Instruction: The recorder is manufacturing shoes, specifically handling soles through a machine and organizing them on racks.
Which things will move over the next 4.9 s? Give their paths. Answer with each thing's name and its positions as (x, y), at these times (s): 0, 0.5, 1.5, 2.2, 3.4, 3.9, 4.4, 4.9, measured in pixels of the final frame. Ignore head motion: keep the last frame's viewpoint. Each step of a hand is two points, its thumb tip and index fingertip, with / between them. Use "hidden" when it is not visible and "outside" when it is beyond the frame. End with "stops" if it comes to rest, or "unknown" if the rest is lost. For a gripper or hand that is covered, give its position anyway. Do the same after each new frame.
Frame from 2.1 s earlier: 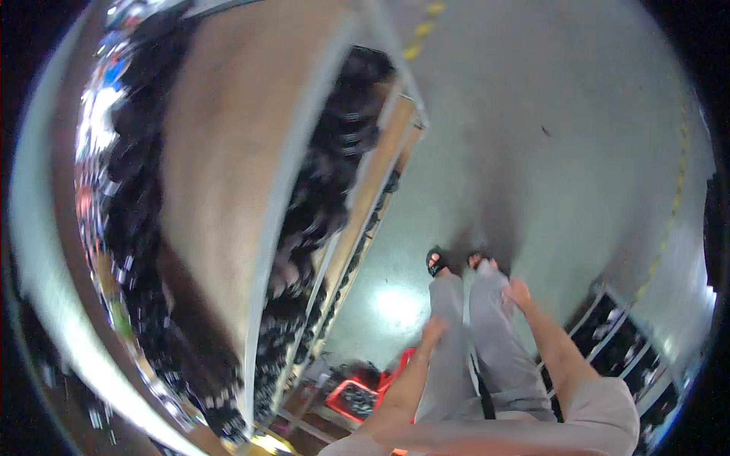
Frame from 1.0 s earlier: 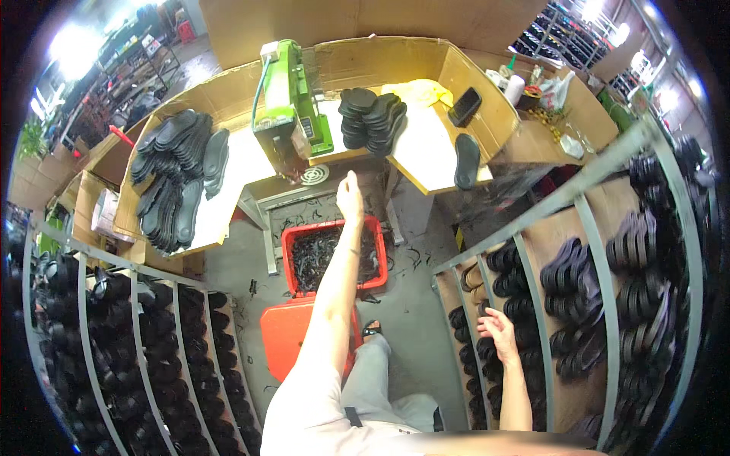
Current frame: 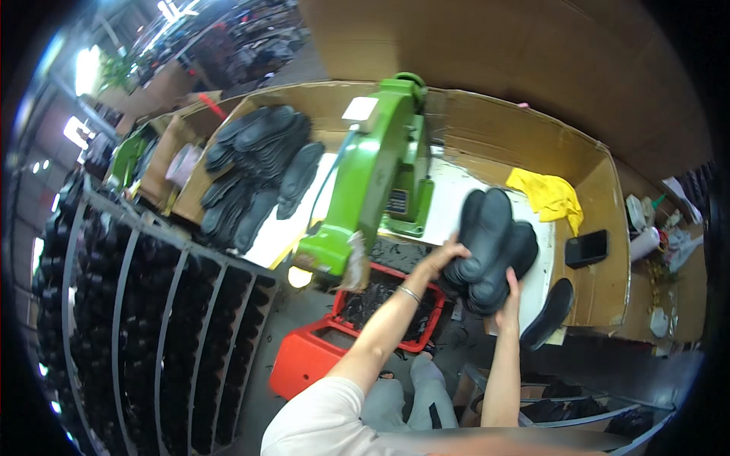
stack of black soles: (490, 251) (445, 361) outside outside outside outside stops
left hand: (468, 254)/(467, 231) (415, 354)/(425, 352) outside outside outside outside outside outside
right hand: (511, 271)/(511, 263) (458, 390)/(472, 371) outside outside outside outside outside outside

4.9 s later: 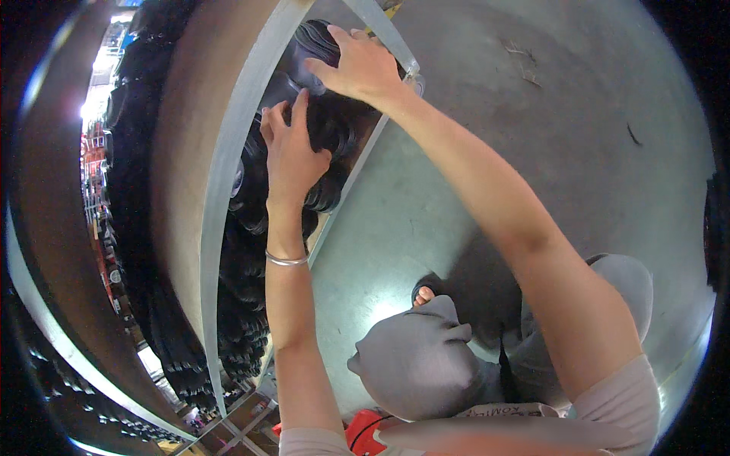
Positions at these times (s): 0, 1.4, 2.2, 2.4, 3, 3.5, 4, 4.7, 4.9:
single black sole: hidden hidden hidden (183, 445) (183, 445) (203, 454) hidden hidden hidden
right hand: (317, 63)/(343, 25) (508, 367)/(541, 324) (624, 442)/(632, 428) outside outside/(200, 453) (211, 453)/(200, 447) outside outside outside

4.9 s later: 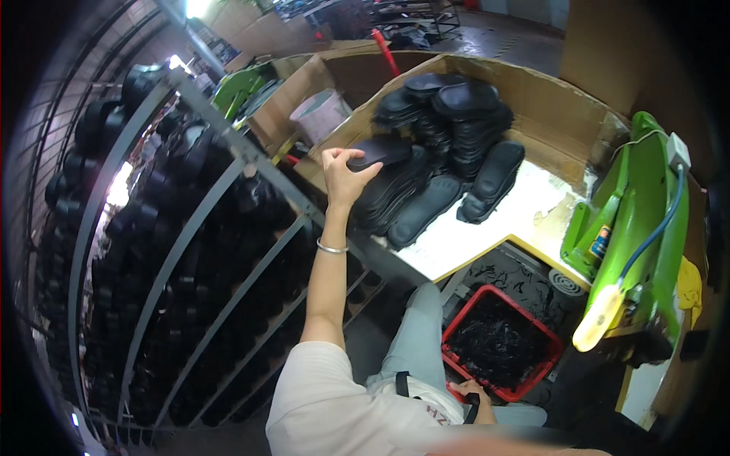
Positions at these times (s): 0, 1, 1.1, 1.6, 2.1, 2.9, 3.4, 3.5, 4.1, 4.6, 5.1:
black rubber sole: (378, 152) (534, 374) (538, 379) (570, 373) (518, 340) (535, 345) (541, 346) (527, 343) (539, 384) (550, 361) (509, 352)
left hand: (372, 169)/(356, 157) (559, 349)/(556, 348) (555, 349)/(554, 347) (545, 342)/(551, 331) (483, 315)/(485, 304) (509, 311)/(514, 298) (516, 315)/(521, 302) (494, 305)/(499, 296) (555, 352)/(547, 353) (527, 344)/(535, 316) (474, 349)/(468, 336)
right hand: (450, 386)/(457, 388) (488, 407)/(504, 391) (507, 418)/(522, 402) (615, 379)/(621, 368) (570, 360)/(586, 344) (584, 368)/(595, 355) (590, 366)/(603, 353) (576, 360)/(591, 347) (502, 404)/(520, 391) (590, 390)/(594, 381) (557, 347)/(569, 337)

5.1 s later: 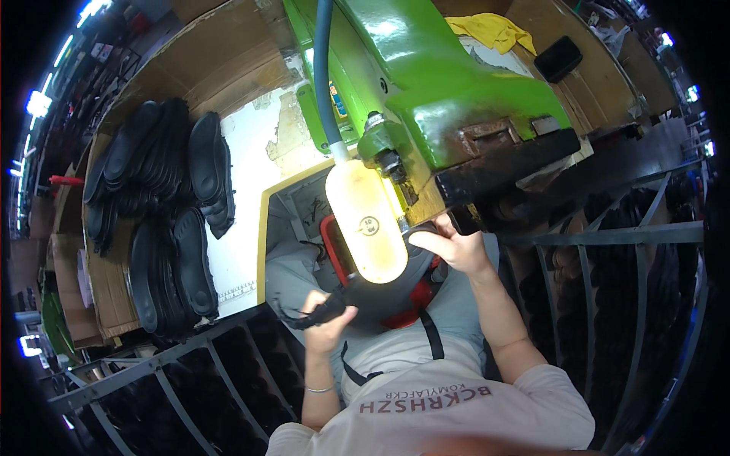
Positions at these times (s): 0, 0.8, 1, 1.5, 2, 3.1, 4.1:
black rubber sole: (376, 291) (451, 83) (441, 79) hidden hidden hidden hidden
black rubber sole: (206, 160) (224, 149) (214, 154) (229, 193) (430, 270) (388, 267) (418, 268)
left hand: (355, 310)/(336, 308) (232, 182)/(202, 180) (226, 181)/(202, 181) (223, 238)/(185, 235) (428, 255)/(425, 244) (347, 282)/(341, 269) (392, 287)/(384, 275)
right hand: (414, 237)/(417, 213) (440, 106)/(458, 105) (431, 103)/(463, 101) (445, 105)/(459, 84) (417, 321)/(412, 294) (457, 223)/(461, 201) (460, 218)/(464, 203)

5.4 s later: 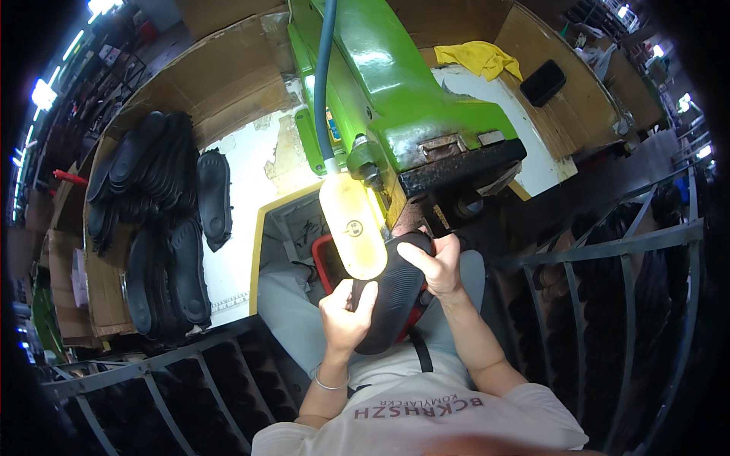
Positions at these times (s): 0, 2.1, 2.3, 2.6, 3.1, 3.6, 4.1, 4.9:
black rubber sole: (394, 291) (404, 252) (362, 264) (336, 284) (428, 244) (484, 112) (459, 86) (459, 86)
black rubber sole: (214, 197) (214, 197) (214, 197) (214, 197) (214, 197) (213, 199) (409, 288) (452, 260)
left hand: (375, 283)/(372, 281) (399, 261)/(385, 246) (343, 274)/(336, 262) (306, 297)/(294, 298) (335, 289)/(324, 276) (226, 228)/(204, 222) (384, 300)/(371, 260) (402, 262)/(397, 253)
right hand: (406, 248)/(413, 232) (497, 187)/(493, 173) (463, 214)/(457, 197) (411, 248)/(417, 217) (477, 212)/(479, 208) (477, 135)/(499, 139) (437, 314)/(425, 290) (505, 243)/(505, 222)

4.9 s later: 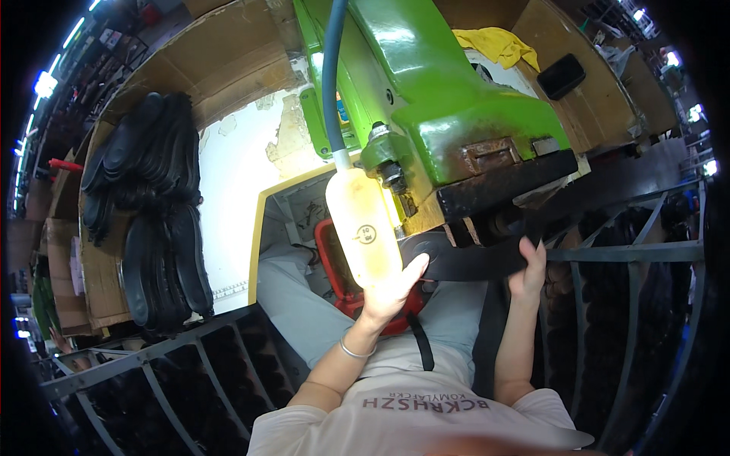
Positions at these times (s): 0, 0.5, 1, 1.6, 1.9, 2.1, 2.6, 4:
black rubber sole: (465, 258) (387, 266) (394, 294) (422, 282) (417, 283) (419, 279) (393, 289) hidden
left hand: (413, 256)/(408, 246) (350, 277)/(345, 259) (400, 292)/(398, 274) (422, 241)/(421, 241) (415, 245)/(410, 235) (420, 254)/(415, 238) (379, 274)/(366, 272) (168, 304)/(138, 306)
right hand: (520, 243)/(521, 220) (474, 225)/(476, 200) (421, 245)/(424, 214) (396, 340)/(391, 321) (421, 322)/(420, 294) (445, 253)/(449, 223) (435, 240)/(440, 214) (410, 283)/(413, 262)

